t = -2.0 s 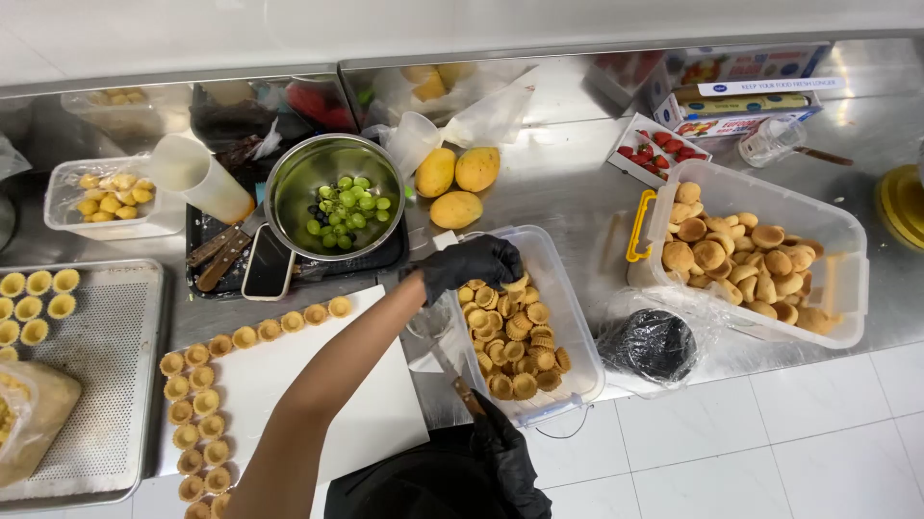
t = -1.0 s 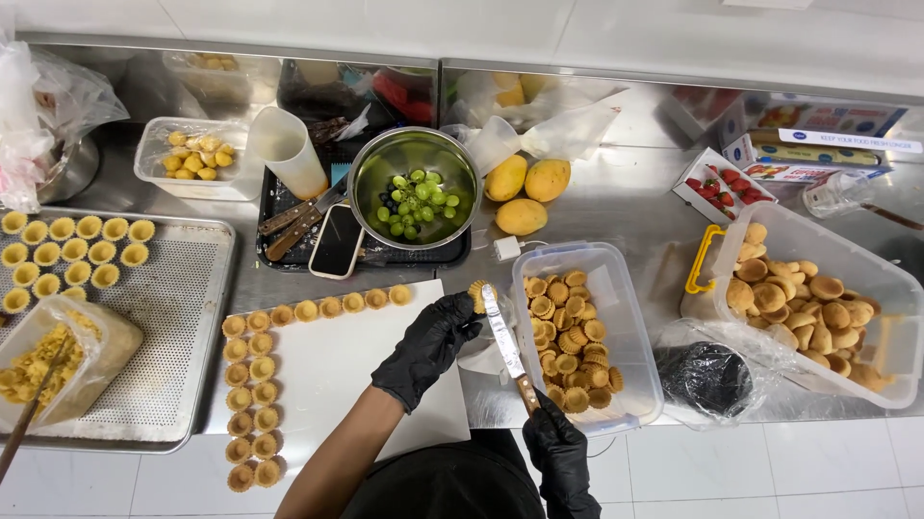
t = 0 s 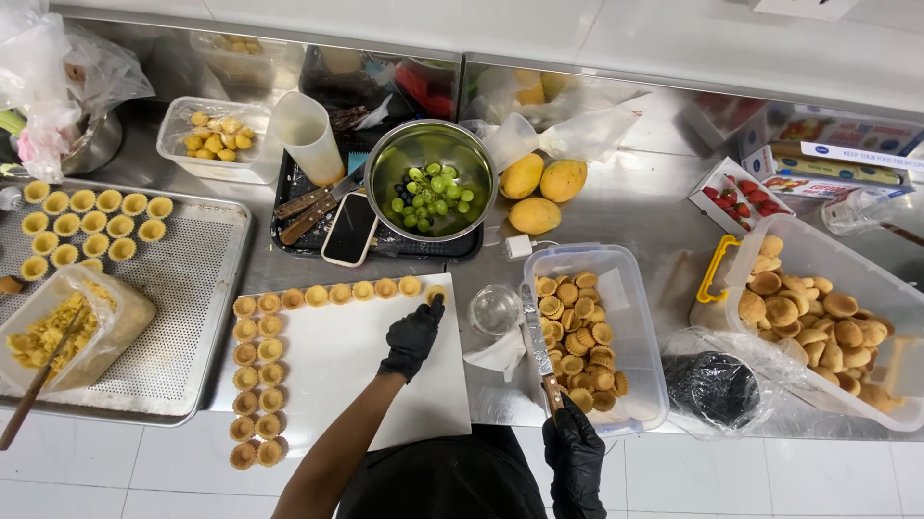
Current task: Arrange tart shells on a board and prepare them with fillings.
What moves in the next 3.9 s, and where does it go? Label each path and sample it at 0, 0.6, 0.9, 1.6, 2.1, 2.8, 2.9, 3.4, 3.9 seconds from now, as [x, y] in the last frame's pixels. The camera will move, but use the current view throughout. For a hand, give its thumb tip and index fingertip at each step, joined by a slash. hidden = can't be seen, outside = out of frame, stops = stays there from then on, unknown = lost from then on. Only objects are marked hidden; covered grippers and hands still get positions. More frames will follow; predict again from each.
wooden-handled metal spatula: [543, 360] [533, 360] [528, 361] [518, 362] [520, 361] [511, 365] [511, 365] [501, 390] [509, 400]
left hand: [433, 316]/[436, 302] [436, 306]/[430, 282] [442, 312]/[428, 278] [456, 322]/[441, 285] [433, 316]/[409, 279] [435, 321]/[410, 282] [437, 322]/[410, 281] [539, 299]/[557, 287] [550, 337]/[545, 335]
right hand: [561, 414]/[560, 401] [552, 412]/[549, 401] [549, 413]/[549, 401] [537, 413]/[535, 400] [541, 416]/[538, 404] [533, 415]/[527, 402] [534, 416]/[529, 402] [521, 442]/[523, 421] [537, 479]/[530, 460]

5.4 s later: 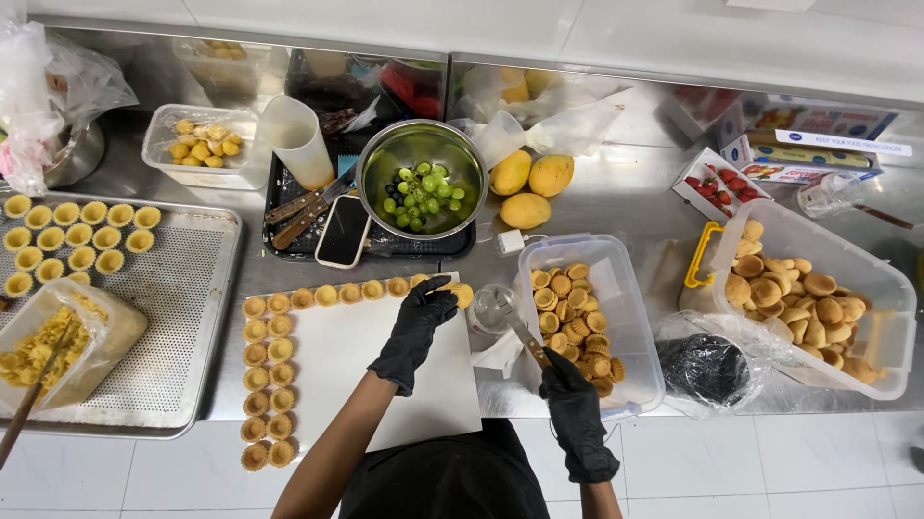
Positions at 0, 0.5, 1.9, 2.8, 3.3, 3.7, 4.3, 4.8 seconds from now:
wooden-handled metal spatula: [528, 340] [536, 356] [531, 342] [504, 359] [510, 383] [551, 356] [522, 342] [541, 359]
small baked tart shell: [461, 294] [496, 298] [302, 320] [310, 321] stops
small baked tart shell: hidden hidden hidden hidden hidden [506, 241] [488, 284] [486, 298]
left hand: [448, 299]/[448, 280] [480, 301]/[483, 283] [310, 345]/[314, 324] [442, 304]/[441, 282] [562, 338]/[556, 332] [496, 257]/[494, 248] [481, 297]/[482, 292] [477, 310]/[481, 309]
right hand: [547, 374]/[542, 356] [570, 405]/[562, 392] [554, 401]/[559, 384] [527, 408]/[526, 385] [526, 427]/[529, 404] [570, 408]/[563, 392] [561, 405]/[557, 383] [592, 424]/[587, 400]

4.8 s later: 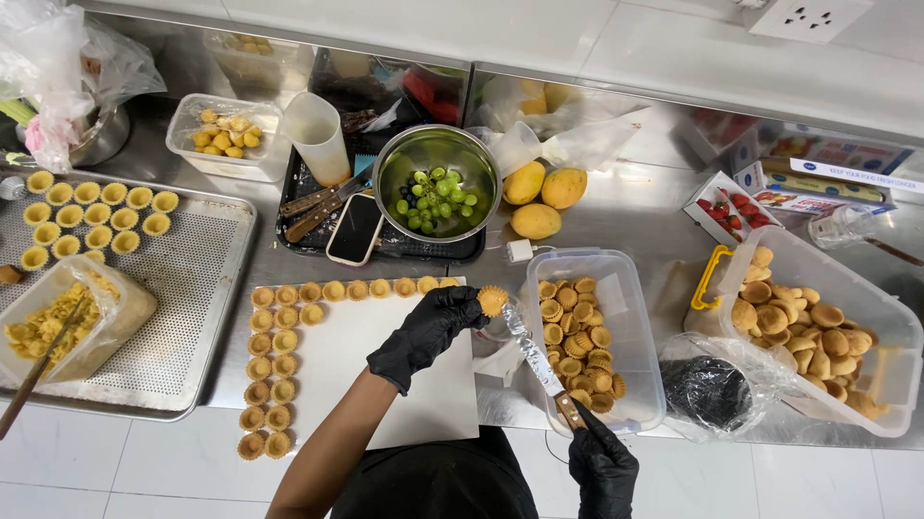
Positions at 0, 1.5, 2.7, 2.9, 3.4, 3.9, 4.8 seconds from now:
wooden-handled metal spatula: [540, 368] [602, 365] [504, 341] [506, 335] [546, 359] [547, 372] [521, 354]
small baked tart shell: [492, 300] [313, 335] stops
small baked tart shell: hidden hidden [419, 301] [441, 316] [487, 314] [501, 312] [337, 306]
left hand: [481, 313]/[484, 312] [439, 329]/[445, 309] [410, 311]/[414, 304] [433, 328]/[437, 322] [476, 324]/[483, 319] [488, 323]/[493, 315] [342, 318]/[338, 323]
right hand: [586, 437]/[583, 413] [620, 424]/[604, 401] [511, 368]/[513, 348] [515, 352]/[513, 338] [582, 411]/[581, 390] [576, 415]/[572, 400] [553, 408]/[555, 388]

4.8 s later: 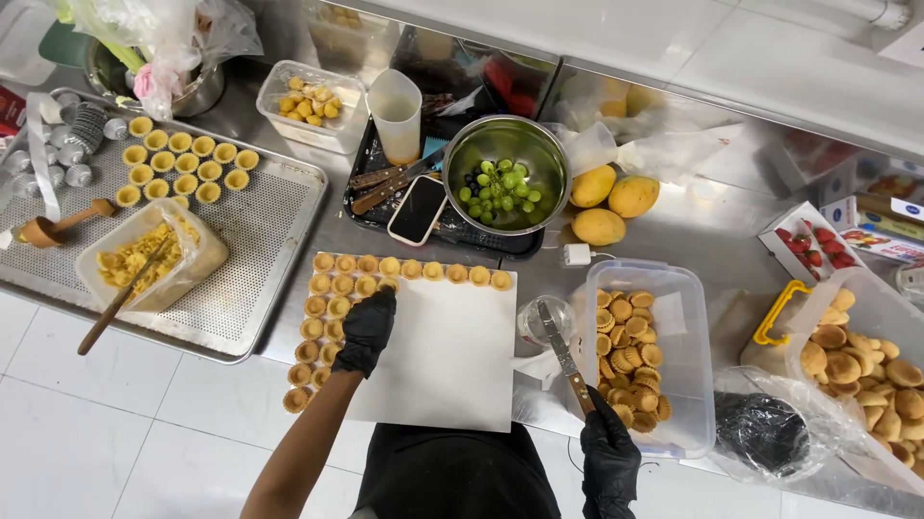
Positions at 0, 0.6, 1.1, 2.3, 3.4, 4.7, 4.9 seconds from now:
wooden-handled metal spatula: [564, 360] [552, 377] [563, 392] [568, 348] [572, 349] [726, 427] [719, 429]
small baked tart shell: hidden hidden hidden [550, 286] [401, 316] [388, 309] [388, 309]
left hand: [391, 298]/[386, 302] [521, 298]/[528, 278] [620, 322]/[618, 320] [538, 292]/[542, 290] [405, 331]/[400, 319] [648, 351]/[654, 350] [632, 351]/[649, 346]
right hand: [591, 420]/[596, 401] [573, 431]/[572, 407] [580, 445]/[581, 416] [568, 440]/[584, 389] [586, 420]/[598, 388] [735, 488]/[720, 462] [727, 490]/[710, 460]

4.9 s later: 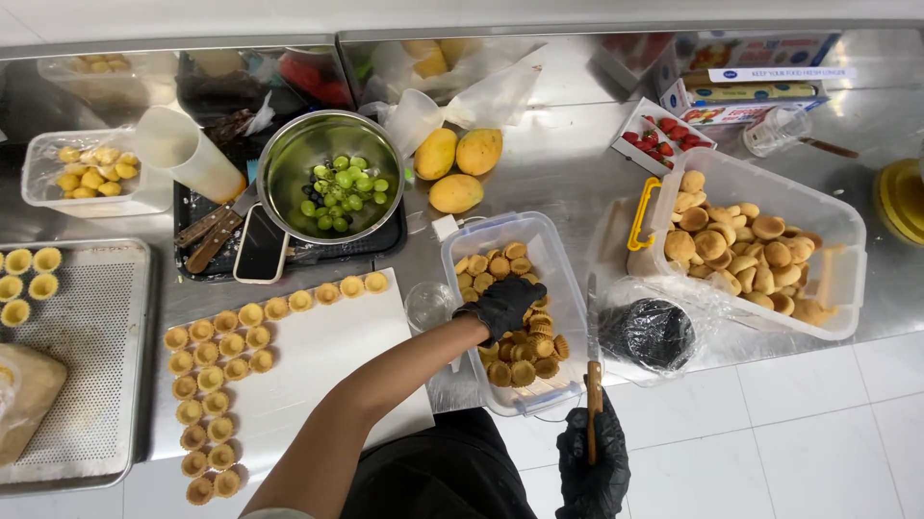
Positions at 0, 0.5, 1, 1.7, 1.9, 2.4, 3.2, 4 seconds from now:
wooden-handled metal spatula: [593, 360] [574, 349] [570, 351] [582, 355] [580, 357] [460, 363] [437, 323] [464, 356]
small baked tart shell: hidden hidden hidden hidden [545, 316] [400, 284] [367, 314] [405, 305]
left hand: [520, 306]/[535, 296] [524, 277]/[534, 267] [520, 316]/[517, 302] [523, 336]/[556, 338] [535, 340]/[548, 317] [401, 291]/[392, 275] [361, 320]/[375, 315] [407, 306]/[418, 309]
right hand: [609, 418]/[596, 391] [593, 407]/[583, 385] [589, 405]/[577, 384] [598, 411]/[590, 388] [597, 415]/[590, 394] [488, 415]/[488, 377] [459, 350]/[453, 331] [504, 400]/[494, 381]

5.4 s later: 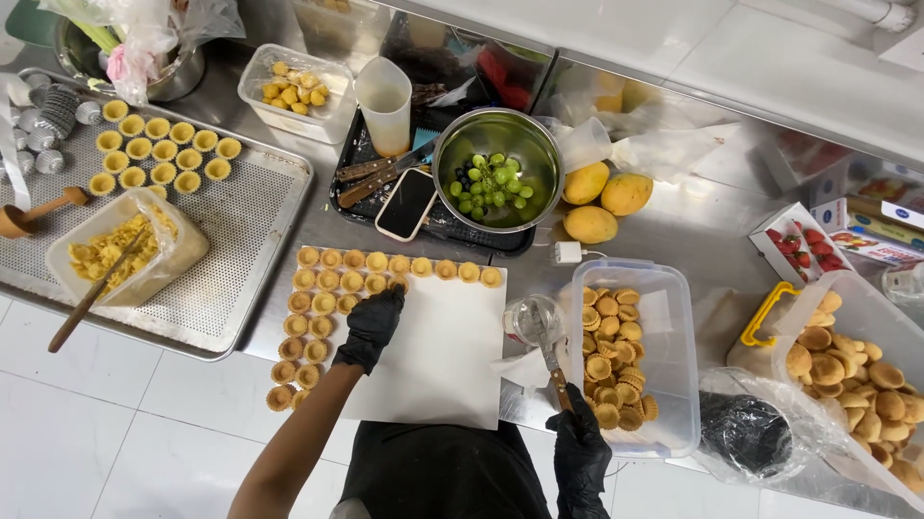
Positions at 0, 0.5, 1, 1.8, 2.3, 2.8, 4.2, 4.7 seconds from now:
wooden-handled metal spatula: [553, 360] [544, 369] [546, 404] [587, 379] [569, 364] [564, 372] [561, 355] [656, 397]
small baked tart shell: hidden hidden hidden [537, 252] [554, 288] [544, 300] [402, 307] [406, 314]
left hand: [398, 296]/[390, 301] [433, 305]/[422, 282] [637, 380]/[642, 371] [517, 262]/[524, 247] [527, 295]/[533, 292] [519, 297]/[528, 301] [408, 328]/[400, 307] [572, 358]/[582, 346]
right hand: [562, 419]/[571, 391] [554, 423]/[564, 393] [542, 437]/[556, 410] [620, 431]/[600, 403] [601, 432]/[597, 413] [603, 442]/[602, 424] [577, 427]/[588, 408] [666, 456]/[650, 426]

